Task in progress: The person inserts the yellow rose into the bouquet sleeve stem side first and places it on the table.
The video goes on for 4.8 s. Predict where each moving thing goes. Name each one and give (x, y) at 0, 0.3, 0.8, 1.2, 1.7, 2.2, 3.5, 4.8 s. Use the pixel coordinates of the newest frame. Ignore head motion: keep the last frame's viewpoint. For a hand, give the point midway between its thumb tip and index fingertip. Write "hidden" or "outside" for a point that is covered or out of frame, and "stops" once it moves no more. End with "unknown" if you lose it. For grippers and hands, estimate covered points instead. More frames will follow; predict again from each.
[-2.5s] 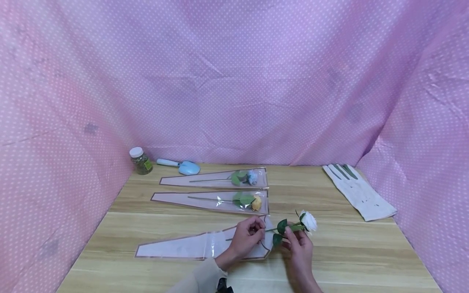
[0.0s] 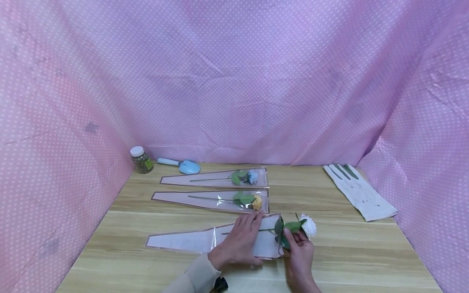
white rose: (278, 230) (275, 227) (279, 225) (270, 228) (264, 232) (266, 227) (257, 226) (250, 229)
left hand: (263, 239) (259, 235) (259, 233) (261, 234) (262, 236) (262, 235) (260, 232) (257, 229)
right hand: (285, 228) (292, 224) (307, 219) (301, 220) (293, 226) (296, 217) (283, 217) (276, 224)

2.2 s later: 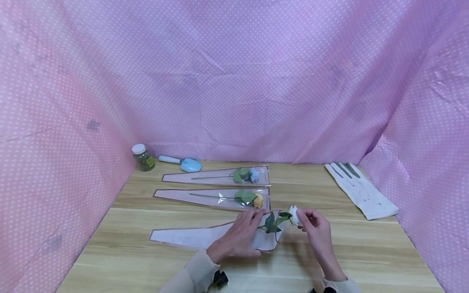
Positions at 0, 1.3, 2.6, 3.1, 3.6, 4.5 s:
white rose: (267, 225) (259, 224) (251, 227) (250, 225) (251, 225) (246, 225)
clear bouquet sleeve with pink border: (218, 235) (217, 234) (216, 229) (217, 227) (217, 226) (212, 223)
left hand: (263, 233) (261, 230) (258, 227) (256, 225) (255, 225) (249, 224)
right hand: (298, 215) (284, 216) (278, 223) (276, 237) (278, 243) (274, 245)

